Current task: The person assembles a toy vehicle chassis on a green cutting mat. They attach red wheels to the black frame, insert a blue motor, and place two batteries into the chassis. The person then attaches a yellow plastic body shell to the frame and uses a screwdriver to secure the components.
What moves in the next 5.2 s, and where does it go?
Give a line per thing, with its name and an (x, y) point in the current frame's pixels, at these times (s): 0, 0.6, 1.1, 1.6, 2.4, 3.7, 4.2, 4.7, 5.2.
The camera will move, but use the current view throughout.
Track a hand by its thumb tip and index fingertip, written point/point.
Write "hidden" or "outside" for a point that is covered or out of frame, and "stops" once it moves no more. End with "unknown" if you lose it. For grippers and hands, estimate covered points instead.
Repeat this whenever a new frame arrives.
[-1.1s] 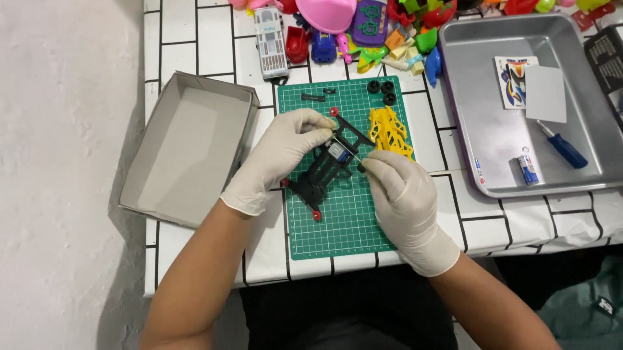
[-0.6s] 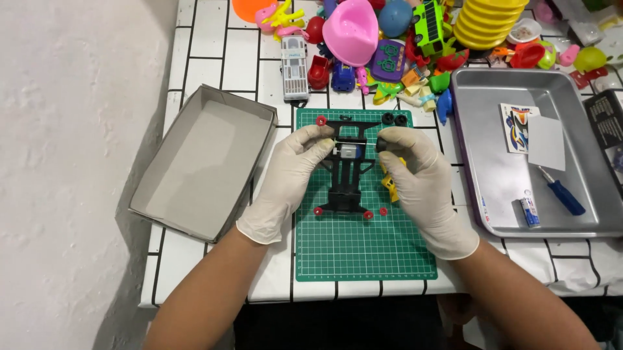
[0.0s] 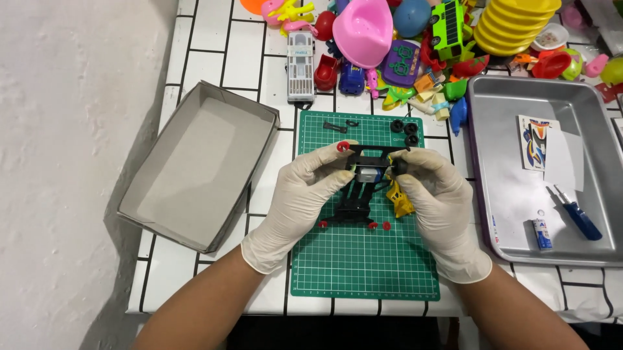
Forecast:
black toy car chassis: (360, 187) (360, 187) (360, 188) (363, 191) (371, 181) (337, 145) (339, 149) stops
black wheel with axle: (398, 166) (397, 167) (393, 169) (395, 173) (411, 184) (326, 185) (326, 186) stops
small black wheel: (412, 140) (412, 140) (412, 140) (412, 140) hidden (415, 139) (393, 157) (382, 173) (381, 177)
left hand: (355, 171)/(351, 144) (353, 170)/(349, 148) (353, 169)/(349, 150) (355, 173)/(351, 152) (328, 153)/(342, 130) (301, 132)/(357, 125) (309, 133)/(361, 129) (312, 132)/(365, 132) (320, 132)/(368, 133)
right hand: (400, 174)/(405, 156) (398, 176)/(406, 157) (392, 177)/(399, 158) (391, 180)/(395, 160) (406, 168)/(400, 147) (406, 142)/(416, 134) (395, 162)/(388, 145) (380, 181)/(376, 161) (385, 181)/(381, 164)

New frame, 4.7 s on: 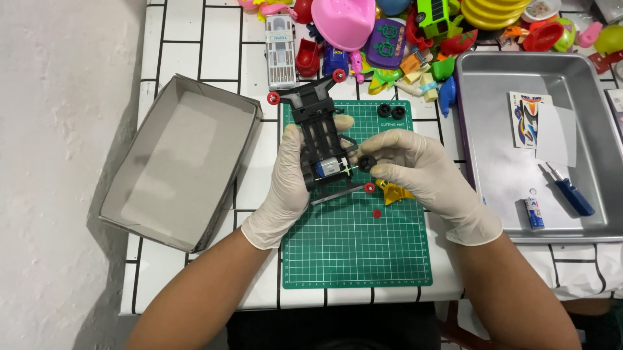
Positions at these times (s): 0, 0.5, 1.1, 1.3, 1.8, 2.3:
left hand: (290, 124)/(346, 120) (298, 123)/(349, 121) (306, 126)/(346, 130) (312, 127)/(345, 132) (326, 130)/(354, 138) (333, 132)/(352, 143)

